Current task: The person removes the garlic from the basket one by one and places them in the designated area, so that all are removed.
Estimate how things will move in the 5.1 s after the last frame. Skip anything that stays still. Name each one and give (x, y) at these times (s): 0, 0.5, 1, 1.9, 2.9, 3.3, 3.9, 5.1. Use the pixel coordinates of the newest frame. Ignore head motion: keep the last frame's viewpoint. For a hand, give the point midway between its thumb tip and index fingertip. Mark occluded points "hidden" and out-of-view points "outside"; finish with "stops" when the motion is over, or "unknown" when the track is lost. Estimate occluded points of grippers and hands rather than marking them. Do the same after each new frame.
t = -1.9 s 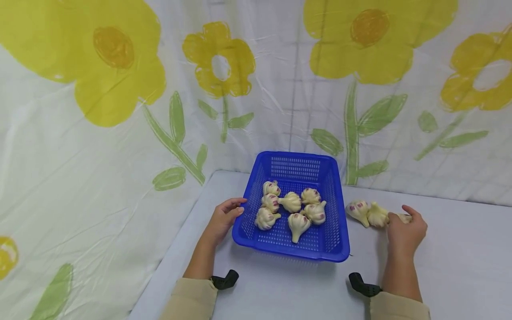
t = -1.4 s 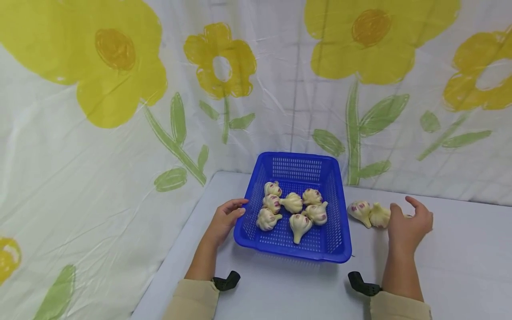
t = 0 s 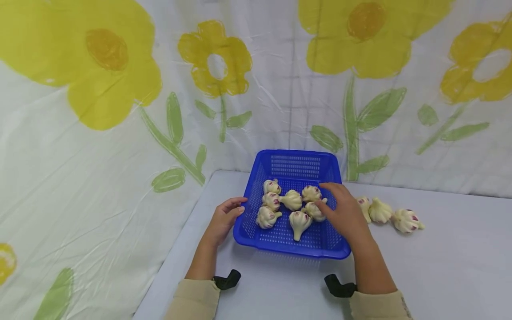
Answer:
white garlic bulb with purple marks: (314, 211) (314, 211) (313, 215) (310, 222) (308, 221) (307, 216) (307, 209) (309, 194)
right hand: (315, 194) (304, 201) (297, 214) (303, 224) (301, 224) (302, 213) (300, 210) (303, 193)

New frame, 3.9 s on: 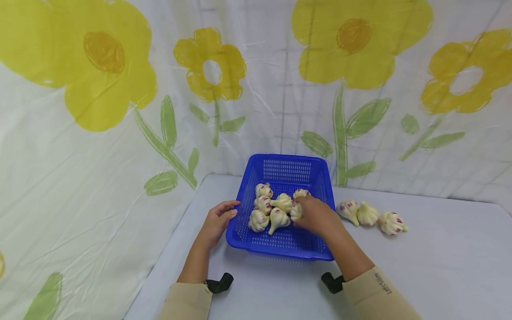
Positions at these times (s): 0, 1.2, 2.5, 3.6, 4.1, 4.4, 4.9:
white garlic bulb with purple marks: (298, 212) (300, 197) (308, 193) (402, 193) (432, 210) (429, 214) (422, 221)
right hand: (291, 213) (294, 196) (304, 192) (397, 191) (427, 205) (423, 209) (419, 215)

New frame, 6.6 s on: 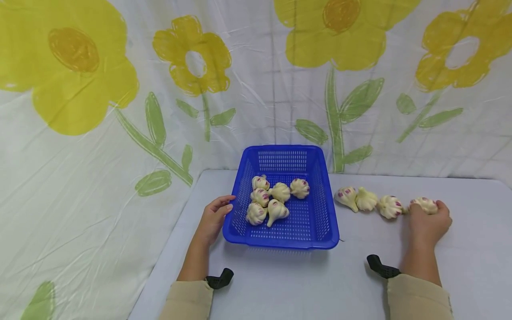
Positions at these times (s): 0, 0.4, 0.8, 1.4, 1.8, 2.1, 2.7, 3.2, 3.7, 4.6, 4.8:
right hand: (425, 202) (425, 201) (425, 201) (425, 201) (426, 196) (426, 188) (394, 171) (357, 169) (320, 179) (298, 189) (293, 189)

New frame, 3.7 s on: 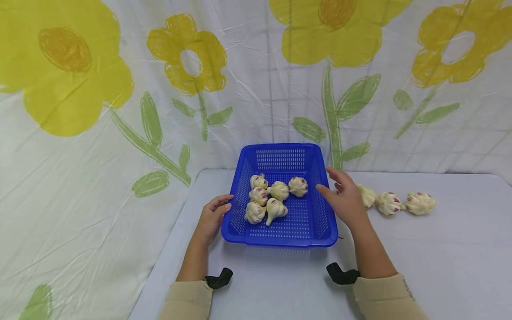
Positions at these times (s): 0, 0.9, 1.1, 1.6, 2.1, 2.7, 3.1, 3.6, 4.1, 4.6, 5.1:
long-stemmed white garlic bulb: (276, 209) (276, 209) (276, 209) (276, 209) (276, 209) (276, 209) (275, 210) (274, 212) (276, 211) (285, 216) (283, 218)
right hand: (319, 177) (296, 187) (292, 187) (275, 193) (274, 203) (279, 211) (278, 212) (269, 212) (275, 214) (278, 218) (280, 217)

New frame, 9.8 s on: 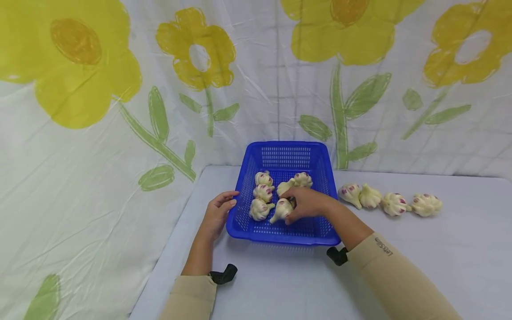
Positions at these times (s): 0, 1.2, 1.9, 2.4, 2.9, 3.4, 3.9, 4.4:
long-stemmed white garlic bulb: (282, 210) (285, 188) (321, 175) (360, 166) (412, 168) (446, 182) (459, 196) (467, 207)
right hand: (279, 212) (282, 190) (321, 173) (359, 165) (409, 168) (441, 180) (455, 195) (464, 206)

